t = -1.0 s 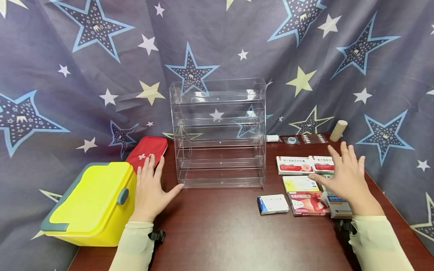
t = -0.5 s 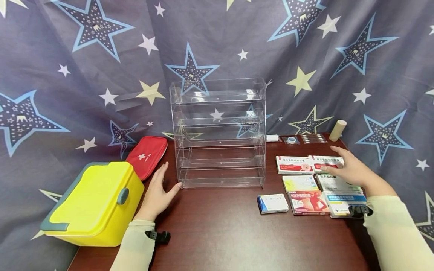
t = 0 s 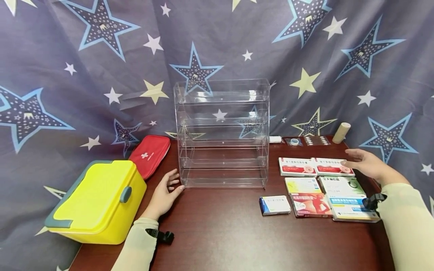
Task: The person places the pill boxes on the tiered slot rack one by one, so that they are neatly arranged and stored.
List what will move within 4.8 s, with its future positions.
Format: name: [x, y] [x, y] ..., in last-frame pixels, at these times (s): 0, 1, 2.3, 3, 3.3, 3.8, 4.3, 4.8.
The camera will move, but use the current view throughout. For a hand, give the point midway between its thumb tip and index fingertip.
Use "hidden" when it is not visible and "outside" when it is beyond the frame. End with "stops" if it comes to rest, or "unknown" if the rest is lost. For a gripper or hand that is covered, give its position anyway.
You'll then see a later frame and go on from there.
red and white pill box: [333, 166] [333, 166] [338, 159] [319, 123] [299, 99] [249, 79] [222, 74] [205, 80]
right hand: [338, 156] [337, 164] [348, 156] [334, 125] [315, 100] [266, 77] [235, 70] [218, 74]

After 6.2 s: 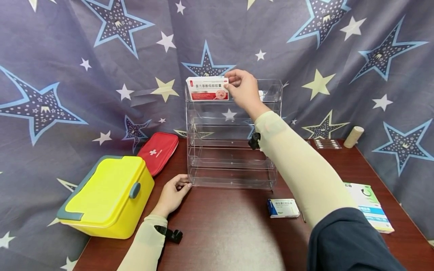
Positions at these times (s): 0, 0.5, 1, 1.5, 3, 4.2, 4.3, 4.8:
right hand: [221, 81] [227, 78] [272, 103] [317, 140] [311, 164] [312, 168] [312, 168] [315, 167]

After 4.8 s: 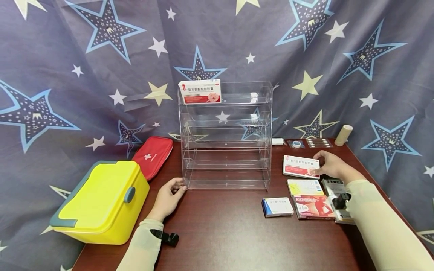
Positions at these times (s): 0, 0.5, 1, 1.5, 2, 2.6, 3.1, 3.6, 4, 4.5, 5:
red and white pill box: [301, 166] [303, 166] [307, 159] [315, 135] [320, 110] [309, 80] [279, 66] [256, 62] [248, 76] [245, 88] [245, 90]
right hand: [307, 166] [313, 161] [318, 155] [330, 135] [338, 112] [329, 82] [298, 64] [274, 61] [263, 73] [258, 81] [259, 81]

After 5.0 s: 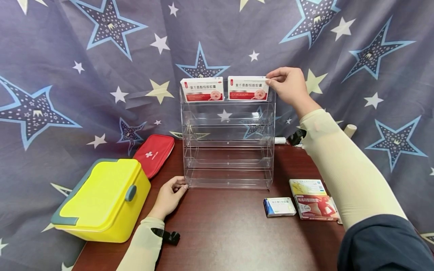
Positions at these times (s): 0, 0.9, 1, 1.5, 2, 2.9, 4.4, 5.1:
green and white pill box: [346, 189] [346, 189] [346, 189] [346, 189] [346, 189] [351, 187] [356, 178] [352, 143]
right hand: [262, 79] [294, 96] [305, 108] [353, 168] [350, 179] [352, 184] [366, 176] [367, 146]

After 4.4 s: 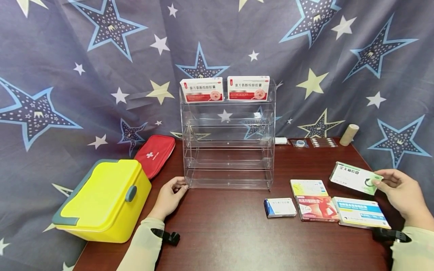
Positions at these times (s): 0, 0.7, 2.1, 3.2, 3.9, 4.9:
green and white pill box: [355, 178] [351, 143] [218, 103] [205, 115] stops
right hand: [368, 177] [369, 146] [230, 99] [215, 109] [221, 109] [295, 157]

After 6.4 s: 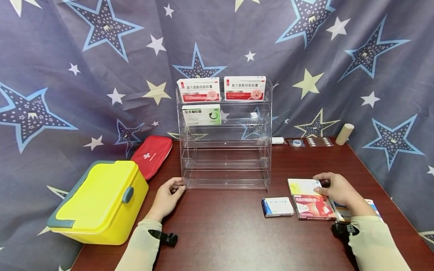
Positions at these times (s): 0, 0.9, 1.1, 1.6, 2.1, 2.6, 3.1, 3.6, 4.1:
yellow and white pill box: [305, 187] [306, 186] [307, 185] [308, 179] [315, 141] [290, 109] [247, 98] [240, 110] [238, 115]
right hand: [309, 185] [309, 183] [311, 182] [315, 175] [328, 146] [303, 109] [259, 94] [249, 105] [248, 109]

